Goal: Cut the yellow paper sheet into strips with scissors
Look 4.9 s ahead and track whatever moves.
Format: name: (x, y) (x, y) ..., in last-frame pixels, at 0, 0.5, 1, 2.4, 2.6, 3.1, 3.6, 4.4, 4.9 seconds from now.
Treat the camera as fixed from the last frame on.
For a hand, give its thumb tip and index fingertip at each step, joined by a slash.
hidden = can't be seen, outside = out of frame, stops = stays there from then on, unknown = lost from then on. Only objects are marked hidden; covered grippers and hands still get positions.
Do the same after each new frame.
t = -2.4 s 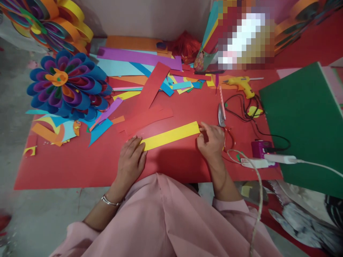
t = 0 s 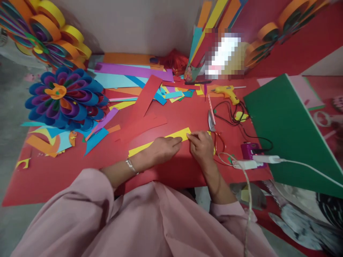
pink striped pencil: (212, 111) (212, 111) (210, 104) (207, 122) (210, 124) (207, 124) (210, 127) (208, 125) (206, 126)
right hand: (191, 138)/(186, 137) (191, 139)/(185, 137) (209, 110)/(210, 107) (192, 125)/(189, 127) (194, 125)/(191, 128) (193, 127)/(189, 131) stops

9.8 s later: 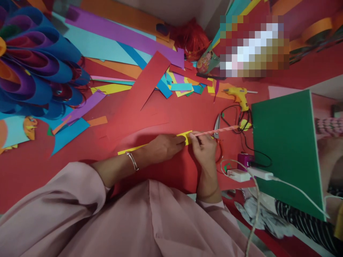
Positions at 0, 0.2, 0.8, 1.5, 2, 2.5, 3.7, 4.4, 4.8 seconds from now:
yellow paper strip: (158, 143) (158, 143) (158, 143) (169, 139) (169, 139) hidden (169, 139) stops
pink striped pencil: (213, 131) (218, 133) (220, 135) (216, 148) (217, 145) (217, 146) (204, 140) (203, 141) (205, 140)
left hand: (180, 146)/(182, 147) (180, 147)/(182, 147) (180, 147)/(182, 146) (165, 150)/(173, 148) (170, 150)/(172, 150) unknown
right hand: (193, 133)/(190, 135) (193, 133)/(190, 135) (194, 133)/(191, 134) (189, 138)/(184, 138) (191, 137)/(187, 137) (190, 136)/(186, 136) (184, 135)/(181, 137) stops

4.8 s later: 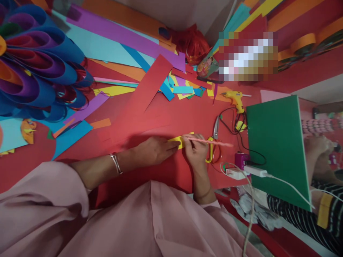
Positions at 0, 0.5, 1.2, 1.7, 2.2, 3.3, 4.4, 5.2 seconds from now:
yellow paper strip: (172, 140) (172, 140) (172, 140) (172, 140) (172, 140) (172, 140) (171, 140) (162, 144)
pink striped pencil: (207, 141) (221, 144) (216, 135) (216, 139) (223, 143) (219, 139) (231, 153) (212, 142)
left hand: (171, 150)/(177, 148) (172, 151)/(176, 148) (173, 151)/(178, 148) (171, 151)/(178, 148) (168, 150)/(178, 148) (168, 150)/(178, 148) (167, 150)/(180, 148) (155, 154)/(166, 152)
right hand: (187, 135)/(183, 138) (196, 134)/(193, 135) (195, 132)/(193, 133) (197, 132)/(195, 133) (198, 134)/(194, 134) (199, 134)/(195, 134) (201, 140)/(198, 139) (189, 138)/(186, 138)

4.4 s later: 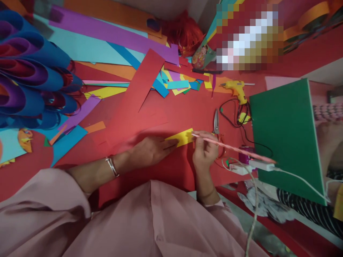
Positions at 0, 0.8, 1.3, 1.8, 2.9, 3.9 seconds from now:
yellow paper strip: (169, 138) (160, 144) stops
pink striped pencil: (232, 148) (211, 138) (209, 143) (205, 147) (206, 139) (197, 140)
left hand: (166, 149)/(179, 146) (154, 154)/(165, 151) stops
right hand: (200, 136)/(197, 135) (187, 135)/(184, 135) (187, 138)/(182, 139) (182, 141)/(177, 141) (183, 137)/(178, 137) (178, 136)/(173, 137)

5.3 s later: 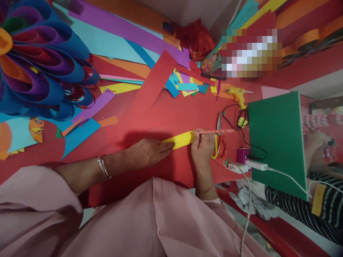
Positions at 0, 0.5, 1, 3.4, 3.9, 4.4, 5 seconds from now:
pink striped pencil: (214, 131) (222, 151) (222, 146) (210, 140) (213, 138) (227, 141) (225, 139)
right hand: (197, 132)/(193, 132) (202, 139)/(196, 136) (201, 138)/(195, 135) (191, 137)/(187, 137) (194, 136)/(189, 135) (209, 135)/(203, 134) unknown

